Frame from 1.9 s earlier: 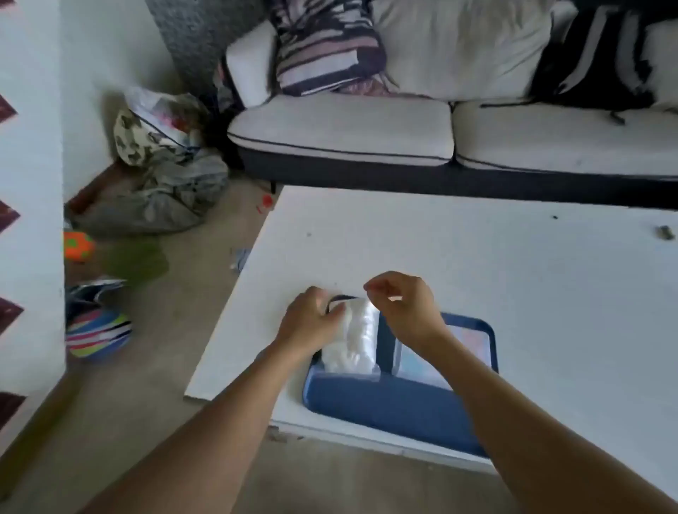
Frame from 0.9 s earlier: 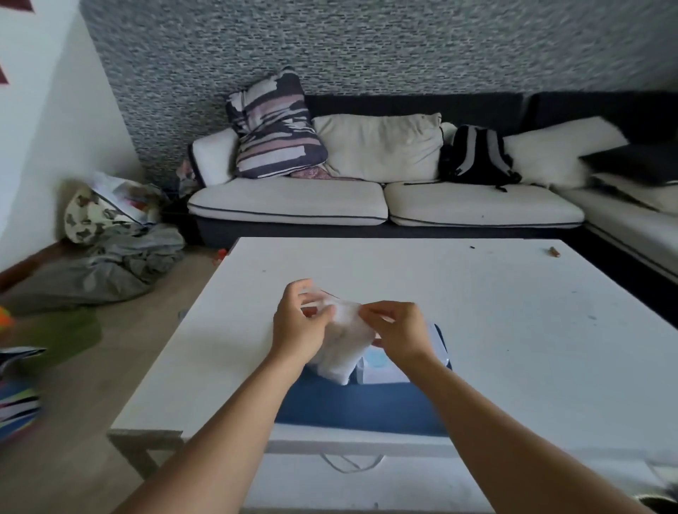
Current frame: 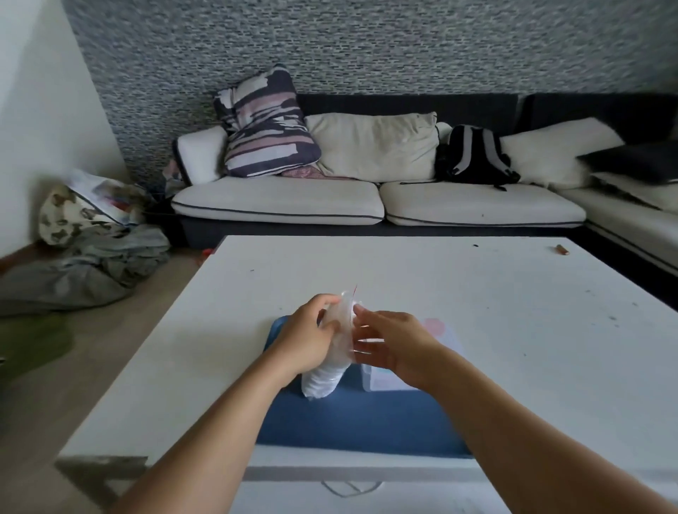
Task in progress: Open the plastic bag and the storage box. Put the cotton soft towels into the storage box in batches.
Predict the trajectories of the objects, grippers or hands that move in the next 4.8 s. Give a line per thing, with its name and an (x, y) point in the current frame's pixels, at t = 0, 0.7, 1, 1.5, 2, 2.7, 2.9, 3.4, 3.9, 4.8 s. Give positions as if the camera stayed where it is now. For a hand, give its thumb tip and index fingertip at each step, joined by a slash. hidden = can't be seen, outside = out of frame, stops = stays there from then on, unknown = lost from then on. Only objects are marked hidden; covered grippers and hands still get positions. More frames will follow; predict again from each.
clear zip bag of cotton towels: (333, 350) (316, 351) (319, 356) (315, 352) (314, 346) (307, 349) (310, 344) (304, 351) (295, 342) (307, 354)
translucent plastic storage box with hinged lid: (408, 362) (408, 362) (408, 362) (408, 362) (408, 362) (408, 362) (408, 362) (408, 362) (399, 362) (396, 376)
left hand: (335, 318)/(342, 297) (331, 319)/(324, 326) (326, 318)/(317, 333) (314, 312)/(307, 331) (283, 290)/(280, 301) (330, 305)/(306, 294) (316, 316)/(283, 292) (290, 372)/(309, 344) (367, 396)/(360, 372) (320, 377)/(300, 331)
right hand: (351, 313)/(347, 330) (335, 318)/(330, 330) (336, 318)/(333, 333) (327, 322)/(328, 337) (354, 308)/(353, 320) (341, 340)/(341, 320) (343, 347)/(337, 324) (388, 372)/(381, 326) (416, 371)/(407, 350) (359, 367)/(358, 364)

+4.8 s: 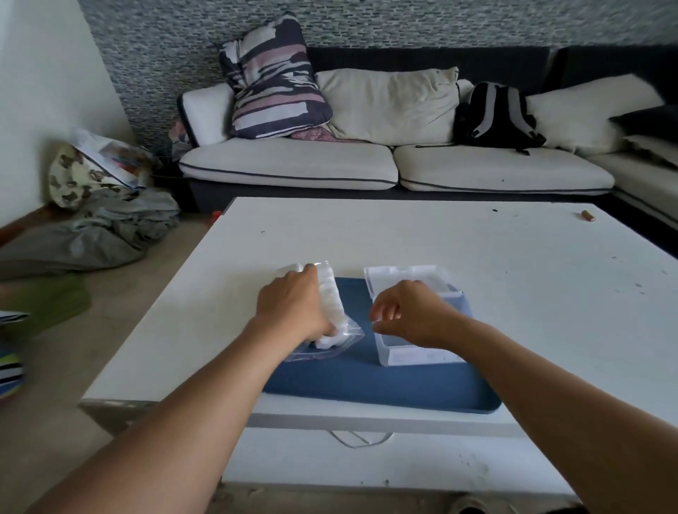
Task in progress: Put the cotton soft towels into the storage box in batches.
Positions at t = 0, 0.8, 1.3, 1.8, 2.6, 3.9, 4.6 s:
clear zip bag of cotton towels: (322, 309) (316, 299) (319, 300) (319, 309) (308, 299) stops
stack of white cotton towels: hidden hidden hidden (335, 330) (362, 277) (360, 264) (456, 301)
left hand: (336, 332)/(315, 287) (306, 299)/(304, 300) (302, 284)/(296, 290) (319, 325)/(300, 294) (331, 230)/(366, 253) (338, 251)/(347, 251) (407, 337)/(401, 313)
right hand: (375, 323)/(374, 321) (341, 324)/(336, 301) (330, 309)/(332, 285) (343, 333)/(335, 324) (358, 282)/(348, 258) (364, 237)/(364, 271) (449, 294)/(472, 306)

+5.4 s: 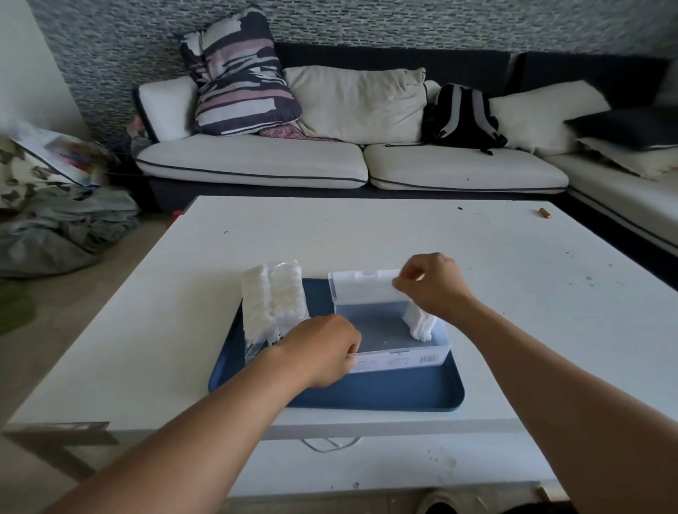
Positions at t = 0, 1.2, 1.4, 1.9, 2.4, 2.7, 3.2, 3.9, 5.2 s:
clear zip bag of cotton towels: (274, 307) (286, 311) (287, 314) (280, 301) (261, 306) (261, 306) (261, 306) (261, 306) (274, 311)
stack of white cotton towels: hidden hidden (292, 320) (278, 320) (306, 283) (336, 283) (374, 282) (397, 321) (406, 313)
left hand: (350, 354)/(342, 361) (265, 289)/(261, 284) (274, 302)/(261, 286) (267, 332)/(256, 298) (283, 245)/(306, 259) (307, 260)/(323, 274) (350, 283)/(338, 268) (362, 351)/(346, 359) (253, 353)/(236, 316)
right hand: (397, 283)/(402, 285) (308, 313)/(293, 288) (299, 317)/(293, 305) (291, 331)/(291, 315) (301, 251)/(281, 269) (321, 248)/(306, 276) (373, 274)/(387, 288) (388, 305)/(413, 301) (293, 351)/(282, 352)

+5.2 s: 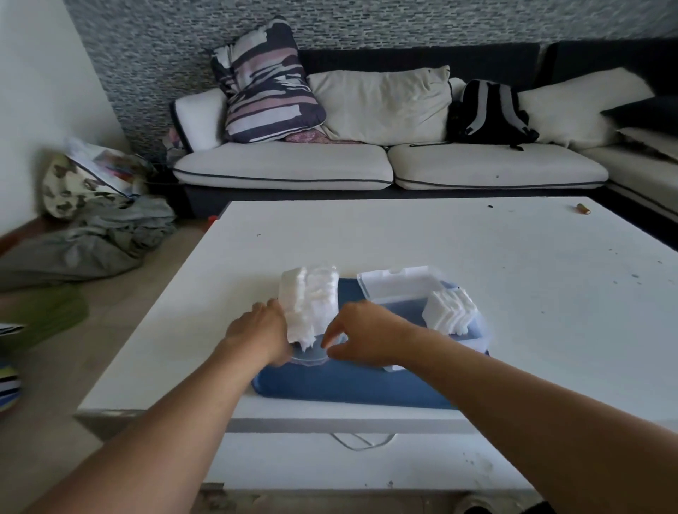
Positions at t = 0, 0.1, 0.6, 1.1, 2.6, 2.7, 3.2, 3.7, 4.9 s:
clear zip bag of cotton towels: (308, 309) (308, 307) (310, 295) (310, 299) stops
stack of white cotton towels: hidden hidden hidden (324, 308) (349, 267) (344, 265) (334, 275) (341, 275) (373, 271)
left hand: (291, 349)/(273, 313) (277, 333)/(274, 324) (290, 290)/(287, 293) (312, 307)/(296, 299) (347, 248)/(354, 264) (349, 262)/(363, 268) (332, 257)/(340, 260) (324, 239)/(347, 258) (349, 237)/(346, 249)
right hand: (331, 346)/(319, 347) (325, 334)/(317, 327) (325, 312)/(323, 281) (340, 309)/(322, 288) (333, 279)/(340, 282) (336, 275)/(339, 273) (346, 260)/(343, 260) (355, 258)/(357, 250) (350, 267)/(337, 280)

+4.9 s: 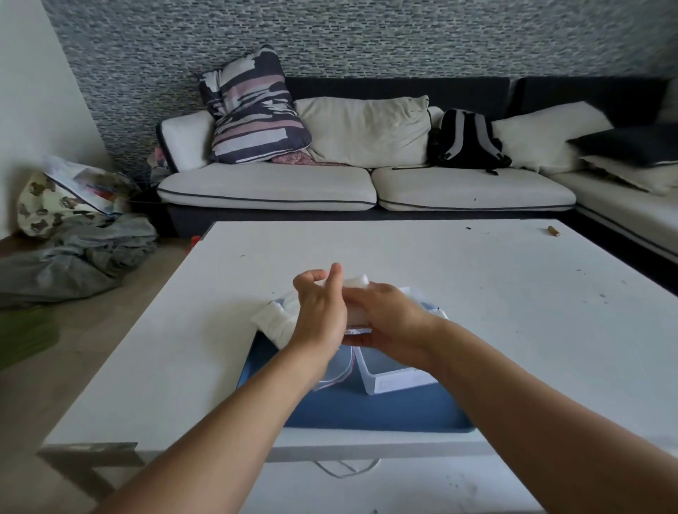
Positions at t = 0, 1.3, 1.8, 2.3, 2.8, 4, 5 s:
clear zip bag of cotton towels: (281, 323) (281, 323) (281, 323) (295, 330) (298, 333) (297, 363) (250, 328)
translucent plastic storage box with hinged lid: (403, 362) (401, 359) (397, 356) (383, 364) stops
stack of white cotton towels: (355, 297) (403, 344) (392, 349) (376, 356) stops
stack of white cotton towels: hidden hidden hidden hidden hidden (322, 361) (333, 318)
left hand: (331, 262)/(329, 273) (383, 392)/(380, 380) (380, 388)/(377, 369) (326, 368)/(267, 292) (305, 354)/(275, 315) (298, 378)/(287, 335) (333, 270)/(367, 312)
right hand: (333, 292)/(320, 305) (388, 295)/(417, 312) (380, 353)/(385, 354) (337, 363)/(320, 348) (341, 340)/(319, 326) (324, 366)/(312, 352) (353, 312)/(318, 302)

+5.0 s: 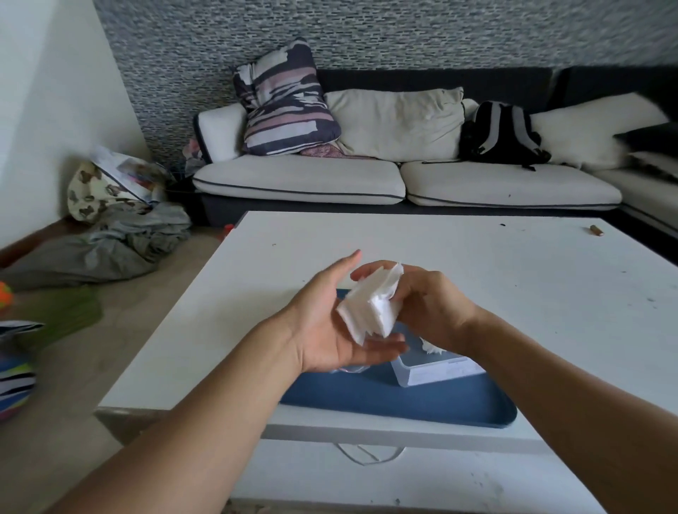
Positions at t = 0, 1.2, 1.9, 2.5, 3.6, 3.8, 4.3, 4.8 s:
stack of white cotton towels: (372, 303) (390, 286) (384, 292) (384, 288) (376, 296) (377, 294) (381, 301) (381, 303)
left hand: (374, 256)/(405, 299) (363, 274)/(396, 279) (389, 261)/(409, 277) (375, 250)/(414, 273) (381, 268)/(406, 284) (373, 261)/(403, 280) (391, 268)/(420, 284) (395, 273)/(418, 282)
right hand: (392, 298)/(358, 287) (371, 308)/(379, 273) (363, 328)/(373, 287) (358, 326)/(374, 265) (407, 272)/(401, 267) (425, 275)/(414, 269) (401, 287)/(395, 285) (394, 276)/(388, 271)

